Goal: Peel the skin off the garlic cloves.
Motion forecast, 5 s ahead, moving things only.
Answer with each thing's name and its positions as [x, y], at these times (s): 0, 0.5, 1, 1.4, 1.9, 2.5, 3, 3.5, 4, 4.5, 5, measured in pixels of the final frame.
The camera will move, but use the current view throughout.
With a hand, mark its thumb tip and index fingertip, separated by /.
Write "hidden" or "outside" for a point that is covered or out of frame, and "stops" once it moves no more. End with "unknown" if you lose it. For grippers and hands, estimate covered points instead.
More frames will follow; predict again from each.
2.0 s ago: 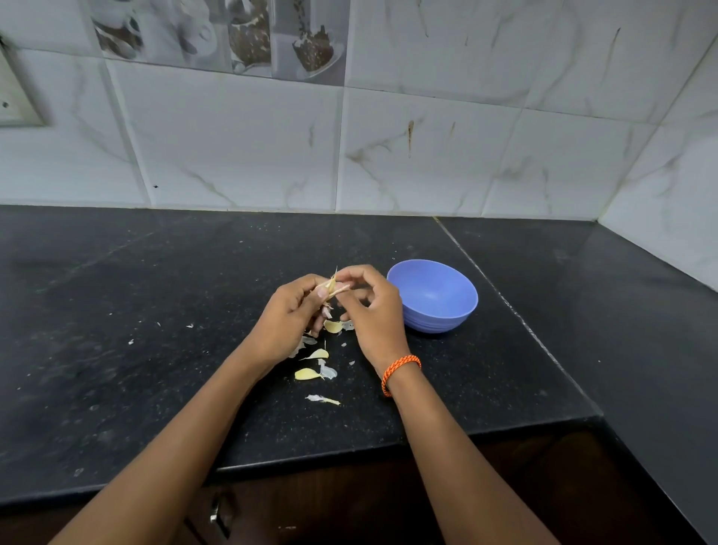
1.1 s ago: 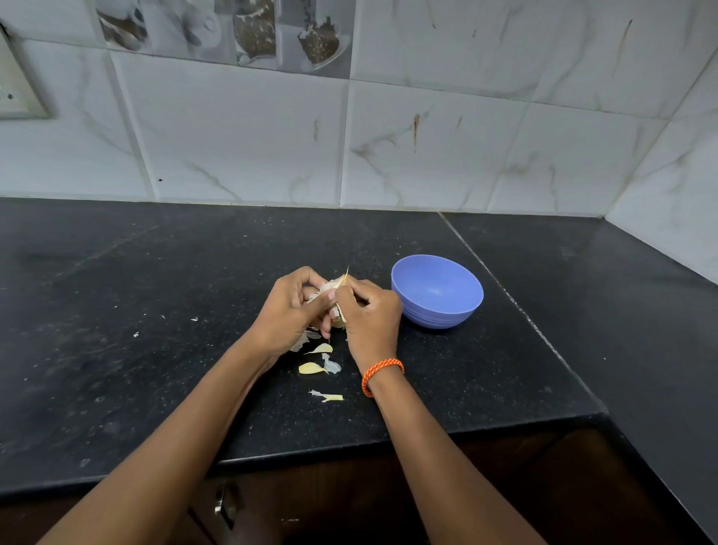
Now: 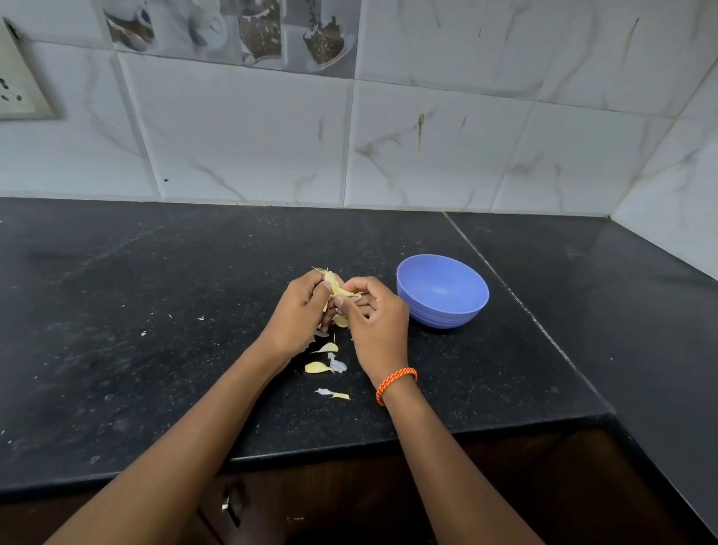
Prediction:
garlic bulb: [334, 284] [329, 287] [331, 290] [334, 288] [318, 282] [334, 291] [352, 285] [353, 290] stops
left hand: [323, 284]/[338, 297] [320, 280]/[335, 289] [329, 283]/[337, 294] [334, 285]/[341, 289] [328, 281]/[332, 289] [337, 296]/[348, 285] [338, 285]/[350, 295] [341, 291]/[335, 311] [338, 295]/[353, 295] [327, 283]/[346, 243] [342, 279]/[353, 288]
right hand: [339, 297]/[344, 290] [343, 302]/[345, 298] [362, 299]/[353, 300] [340, 295]/[345, 297] [339, 301]/[337, 306] [332, 289]/[332, 285] [359, 284]/[356, 277] [358, 288]/[354, 283] [370, 284]/[359, 278] [372, 283]/[360, 279] [355, 295]/[357, 281]

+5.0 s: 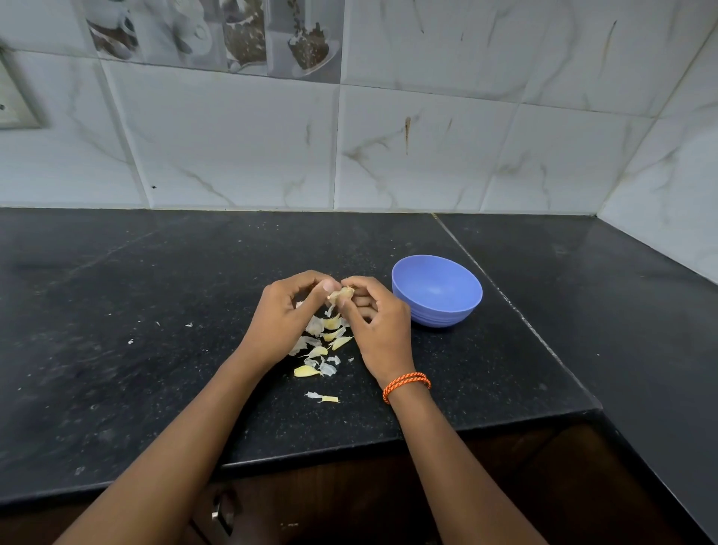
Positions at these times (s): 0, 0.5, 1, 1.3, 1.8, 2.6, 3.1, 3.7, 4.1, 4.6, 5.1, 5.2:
garlic bulb: [340, 294] [340, 293] [329, 288] [327, 290] [332, 295] [328, 305] [331, 300] [331, 304] [328, 301] stops
left hand: [329, 282]/[340, 291] [335, 293]/[341, 299] [324, 290]/[332, 288] [322, 288]/[326, 289] [337, 295]/[330, 292] [325, 304]/[334, 302] [327, 297]/[332, 297] [331, 293]/[329, 305] [324, 284]/[327, 295] [320, 284]/[322, 295] [326, 294]/[326, 302] [318, 286]/[320, 295]
right hand: [343, 297]/[345, 284] [342, 295]/[343, 284] [343, 294]/[341, 287] [343, 291]/[336, 293] [332, 298]/[336, 293] [327, 303]/[338, 308] [328, 298]/[340, 291] [330, 305]/[336, 302] [333, 303]/[338, 293] [326, 307]/[334, 301] stops

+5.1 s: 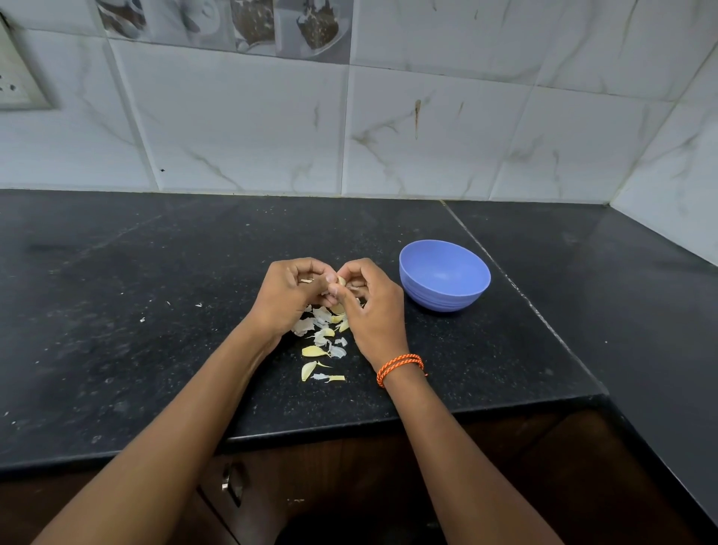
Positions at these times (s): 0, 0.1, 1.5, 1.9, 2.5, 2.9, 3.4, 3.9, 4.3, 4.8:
left hand: [333, 276]/[334, 284] [326, 268]/[328, 277] [344, 274]/[351, 287] [333, 272]/[342, 282] [324, 279]/[327, 276] [317, 282]/[317, 287] [310, 275]/[322, 276] [332, 293]/[323, 297] [332, 301]/[343, 296] [335, 306]/[336, 302]
right hand: [335, 286]/[341, 282] [333, 286]/[340, 281] [365, 270]/[354, 273] [352, 279]/[351, 276] [352, 282]/[351, 279] [352, 284]/[348, 284] [340, 281]/[332, 289] [367, 302]/[357, 301] [353, 301]/[349, 303] [349, 302]/[347, 305]

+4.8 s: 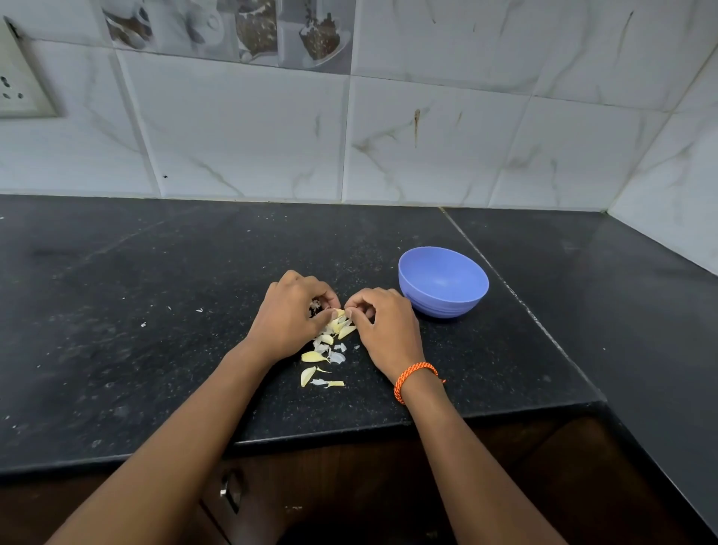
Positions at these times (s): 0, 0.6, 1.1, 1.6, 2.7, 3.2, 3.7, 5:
garlic clove: [339, 315] [343, 289] [340, 288] [341, 297] [351, 296] [351, 299] [354, 295] [351, 302]
left hand: [334, 311]/[336, 308] [338, 285]/[341, 279] [336, 289]/[340, 287] [332, 295]/[335, 294] [347, 295]/[353, 294] [347, 300]/[351, 297] [349, 300]/[348, 307] [353, 305]/[345, 312]
right hand: [349, 308]/[347, 311] [359, 285]/[356, 288] [346, 293]/[344, 289] [358, 292]/[347, 291] [363, 303]/[363, 302] [352, 302]/[354, 293] [351, 300]/[348, 294] [366, 302]/[354, 290]

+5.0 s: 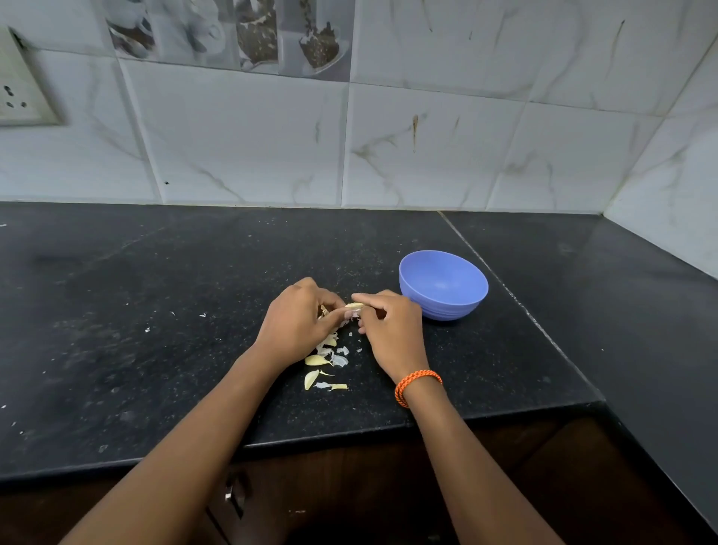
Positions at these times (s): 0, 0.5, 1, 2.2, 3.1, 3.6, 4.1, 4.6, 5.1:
left hand: [355, 308]/[347, 315] [348, 300]/[349, 303] [353, 306]/[349, 308] [348, 300]/[348, 300] [334, 291]/[342, 293] [353, 303]/[355, 297] [352, 301]/[350, 297] [350, 300]/[350, 298] [345, 299]/[346, 303]
right hand: [368, 306]/[356, 294] [369, 301]/[364, 294] [375, 298]/[368, 291] [367, 298]/[364, 289] [369, 296]/[360, 291] [362, 301]/[366, 279] [366, 299]/[358, 294] stops

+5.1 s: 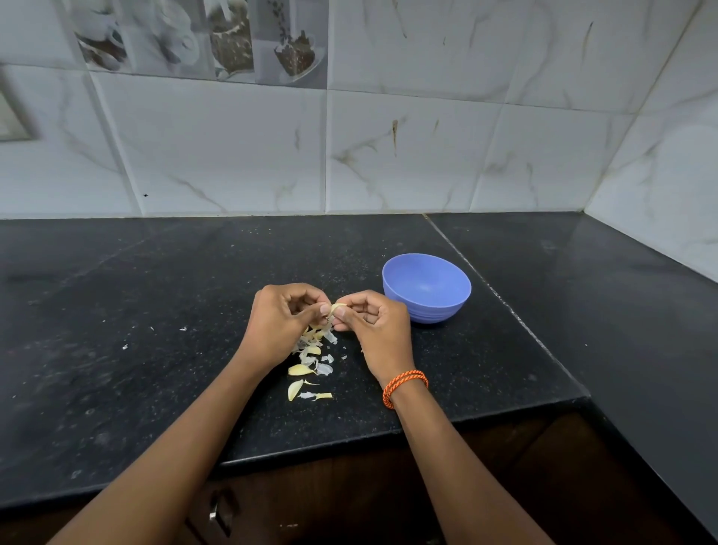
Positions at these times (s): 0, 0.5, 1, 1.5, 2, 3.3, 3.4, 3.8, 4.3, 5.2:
garlic clove: [335, 307] [336, 305] [335, 315] [342, 300] [336, 296] [332, 302] [332, 303] [337, 303] [336, 302] [340, 292]
left hand: [327, 306]/[328, 310] [332, 310]/[331, 306] [329, 306]/[329, 314] [319, 297]/[328, 286] [331, 299]/[338, 300] [335, 308]/[338, 299] [335, 310]/[334, 303] [329, 307]/[330, 304] [328, 305]/[328, 302] [331, 298]/[331, 297]
right hand: [340, 308]/[342, 305] [348, 304]/[345, 309] [341, 303]/[343, 309] [340, 309]/[341, 287] [344, 303]/[335, 285] [346, 303]/[341, 299] [346, 303]/[344, 301] [350, 301]/[348, 302] [347, 305]/[352, 301] [343, 296]/[340, 290]

